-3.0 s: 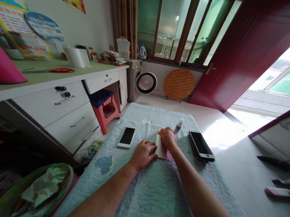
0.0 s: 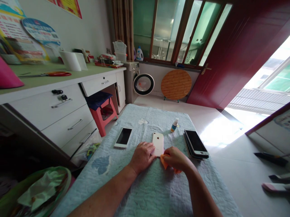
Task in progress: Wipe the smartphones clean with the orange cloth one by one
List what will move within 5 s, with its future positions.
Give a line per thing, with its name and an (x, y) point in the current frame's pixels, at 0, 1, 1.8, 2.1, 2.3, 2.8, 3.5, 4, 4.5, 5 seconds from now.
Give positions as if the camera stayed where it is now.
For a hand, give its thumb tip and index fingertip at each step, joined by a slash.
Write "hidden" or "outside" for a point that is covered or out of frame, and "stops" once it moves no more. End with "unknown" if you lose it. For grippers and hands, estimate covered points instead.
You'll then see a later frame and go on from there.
orange cloth: (166, 162) (169, 153) (177, 152) stops
white and gold iPhone: (158, 145) (158, 145) (157, 145) (157, 144) (157, 143) (155, 138) (153, 137) (159, 135) (188, 130) (194, 140)
left hand: (157, 156)/(156, 151) (157, 156)/(155, 148) (157, 156)/(155, 148) (156, 154)/(155, 148) (158, 156)/(156, 147) (156, 152)/(157, 143) (153, 148)/(156, 141) (157, 149)/(160, 141) stops
right hand: (166, 158)/(165, 163) (170, 149)/(169, 150) (166, 148)/(162, 146) (162, 150)/(159, 147) (162, 148)/(160, 142) (154, 144)/(155, 138) (153, 142)/(153, 138) (159, 142)/(161, 137) (184, 137)/(190, 129) (193, 142)/(198, 135)

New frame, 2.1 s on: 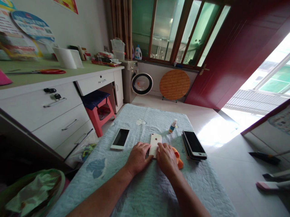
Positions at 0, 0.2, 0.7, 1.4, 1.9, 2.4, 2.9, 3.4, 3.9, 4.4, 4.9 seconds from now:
orange cloth: (177, 158) (177, 158) (177, 158) (177, 158) (177, 158) (177, 158) (177, 158) (177, 158) (177, 158) (177, 158) (170, 150)
white and gold iPhone: (155, 146) (155, 145) (153, 139) (151, 139) (157, 136) (187, 131) (192, 142) (192, 143) (192, 143) (195, 143) (195, 143)
left hand: (153, 156)/(153, 149) (156, 158)/(154, 148) (153, 153)/(155, 144) (151, 149)/(154, 142) (155, 151)/(158, 143) (154, 152)/(159, 142) (153, 152)/(159, 143) (153, 152)/(159, 144) (150, 151)/(156, 143) (135, 138)/(134, 129) (128, 140)/(124, 131)
right hand: (160, 151)/(157, 149) (160, 150)/(158, 143) (151, 145)/(153, 139) (151, 144)/(150, 140) (156, 144)/(159, 139) (182, 138)/(188, 130) (191, 144)/(196, 136) (188, 143)/(197, 137) (189, 144)/(198, 139) (178, 144)/(179, 144) (172, 151)/(168, 150)

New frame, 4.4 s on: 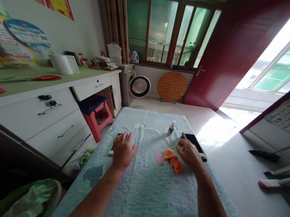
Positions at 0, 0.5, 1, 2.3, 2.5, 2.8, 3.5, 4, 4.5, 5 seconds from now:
orange cloth: (173, 160) (168, 154) (165, 155) (164, 162) (165, 162) (164, 162) (165, 156) (164, 150) (156, 150) (153, 152)
white smartphone with black screen: (118, 143) (121, 141) (121, 142) (146, 148) (145, 149) (146, 149) (145, 149) (147, 152) (152, 155) (152, 156)
left hand: (134, 142)/(132, 133) (127, 145)/(122, 136) (125, 144)/(119, 136) (146, 154)/(146, 138) (145, 153)/(145, 138) (145, 154)/(145, 139) (145, 154)/(145, 140) (151, 168)/(146, 143) (155, 172)/(152, 145) (154, 170)/(152, 144)
right hand: (178, 147)/(178, 147) (171, 154)/(168, 153) (170, 148)/(169, 148) (164, 147)/(165, 152) (165, 151)/(164, 148) (164, 156)/(160, 155) (169, 159)/(161, 150) (170, 149)/(168, 147) (161, 152)/(157, 147) (154, 153)/(151, 150)

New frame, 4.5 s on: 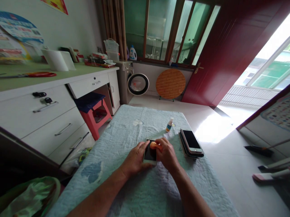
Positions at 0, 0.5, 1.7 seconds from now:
right hand: (159, 148)/(155, 144) (153, 149)/(149, 146) (158, 144)/(152, 145)

